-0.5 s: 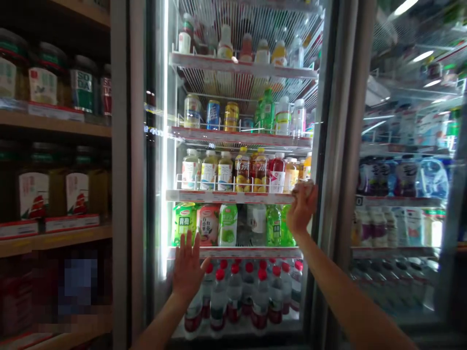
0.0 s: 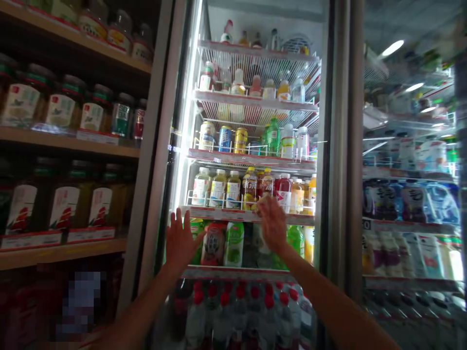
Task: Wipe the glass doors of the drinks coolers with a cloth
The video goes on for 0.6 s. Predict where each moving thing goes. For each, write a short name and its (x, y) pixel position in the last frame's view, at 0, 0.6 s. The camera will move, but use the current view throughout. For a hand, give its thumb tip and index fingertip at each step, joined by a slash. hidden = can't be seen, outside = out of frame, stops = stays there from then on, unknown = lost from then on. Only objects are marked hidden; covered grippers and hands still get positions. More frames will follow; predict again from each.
small pale wiping cloth: (275, 206) (231, 201)

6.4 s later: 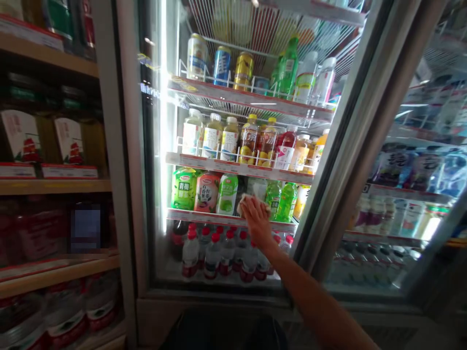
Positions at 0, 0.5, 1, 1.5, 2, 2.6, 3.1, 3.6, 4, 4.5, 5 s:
small pale wiping cloth: (248, 204) (236, 214) (221, 225) (246, 212) (268, 191) (288, 216) (282, 206) (251, 190) (233, 196) (221, 160) (200, 162)
right hand: (249, 220)/(240, 207) (236, 228)/(224, 217) (223, 233)/(211, 222) (249, 225)/(237, 215) (266, 210)/(259, 196) (291, 222)/(285, 207) (288, 210)/(281, 195) (249, 198)/(241, 188) (230, 203)/(221, 195) (216, 180)/(208, 168) (197, 180)/(186, 169)

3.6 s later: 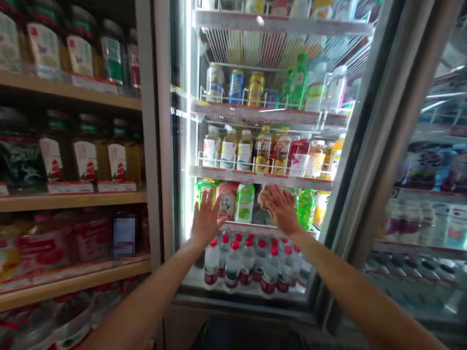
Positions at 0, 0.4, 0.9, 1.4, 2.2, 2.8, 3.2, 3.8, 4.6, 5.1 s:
small pale wiping cloth: (269, 196) (251, 202) (239, 169) (221, 172) (183, 168) (202, 167) (232, 152) (329, 145) (267, 121) (246, 132)
left hand: (226, 215)/(221, 194) (214, 212)/(212, 193) (201, 211)/(199, 193) (190, 215)/(188, 198) (168, 213)/(162, 195) unknown
right hand: (268, 204)/(260, 195) (249, 210)/(240, 202) (236, 188)/(228, 178) (218, 189)/(209, 180) (181, 185)/(172, 178) (207, 167)/(193, 159) (234, 159)/(223, 149) (321, 152)/(327, 136) (265, 127)/(264, 111) (296, 142)/(304, 122)

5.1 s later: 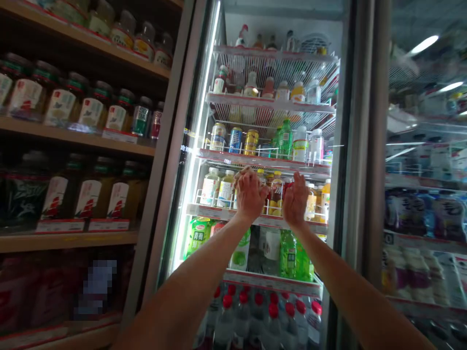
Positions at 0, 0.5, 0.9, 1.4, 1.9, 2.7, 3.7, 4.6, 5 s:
small pale wiping cloth: (244, 179) (205, 169) (198, 170) (207, 176) (219, 179) (209, 196) (190, 211) (186, 258) (209, 253)
left hand: (267, 188)/(259, 175) (225, 179)/(218, 165) (219, 177)/(211, 165) (227, 188)/(218, 169) (231, 188)/(223, 173) (222, 208)/(215, 191) (204, 222)/(192, 207) (193, 267)/(191, 250) (213, 262)/(215, 246)
right hand: (288, 190)/(293, 174) (286, 205)/(289, 189) (286, 206)/(288, 191) (286, 207)/(288, 192) (288, 208)/(288, 192) (288, 208)/(288, 192) (287, 209)/(289, 195) (284, 257)/(280, 239) (281, 259)/(278, 240)

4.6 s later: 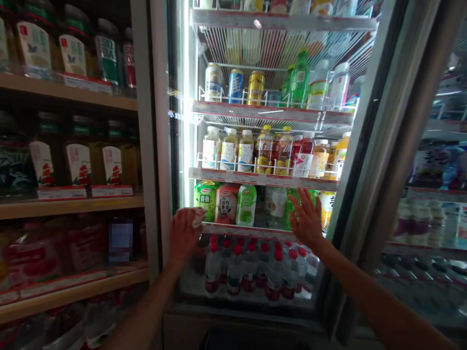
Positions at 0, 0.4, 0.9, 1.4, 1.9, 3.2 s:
small pale wiping cloth: (194, 217) (216, 212) (221, 176) (234, 162) (274, 178) (299, 194)
left hand: (202, 224)/(198, 210) (221, 219)/(222, 205) (231, 187)/(224, 170) (244, 176)/(237, 157) (276, 199)/(280, 181) (290, 210)/(289, 180)
right hand: (291, 212)/(289, 195) (289, 214)/(287, 197) (298, 216)/(297, 200) (302, 218)/(302, 201) (315, 215)/(317, 197) (296, 210)/(300, 194)

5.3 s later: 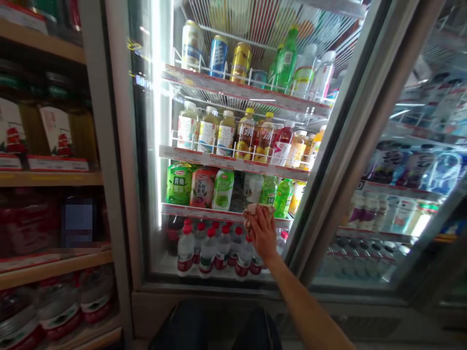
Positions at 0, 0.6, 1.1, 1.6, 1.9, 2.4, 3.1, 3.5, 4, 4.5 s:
small pale wiping cloth: (255, 213) (294, 214) (295, 212) (257, 218) (297, 221) (262, 211) (279, 200) (265, 204) (244, 183) (210, 195)
right hand: (255, 225)/(251, 212) (277, 220)/(283, 208) (279, 220)/(286, 208) (257, 230)/(255, 217) (282, 229)/(289, 216) (258, 221)/(259, 207) (266, 209)/(274, 194) (254, 212)/(255, 199) (236, 200)/(233, 187) (208, 211)/(198, 199)

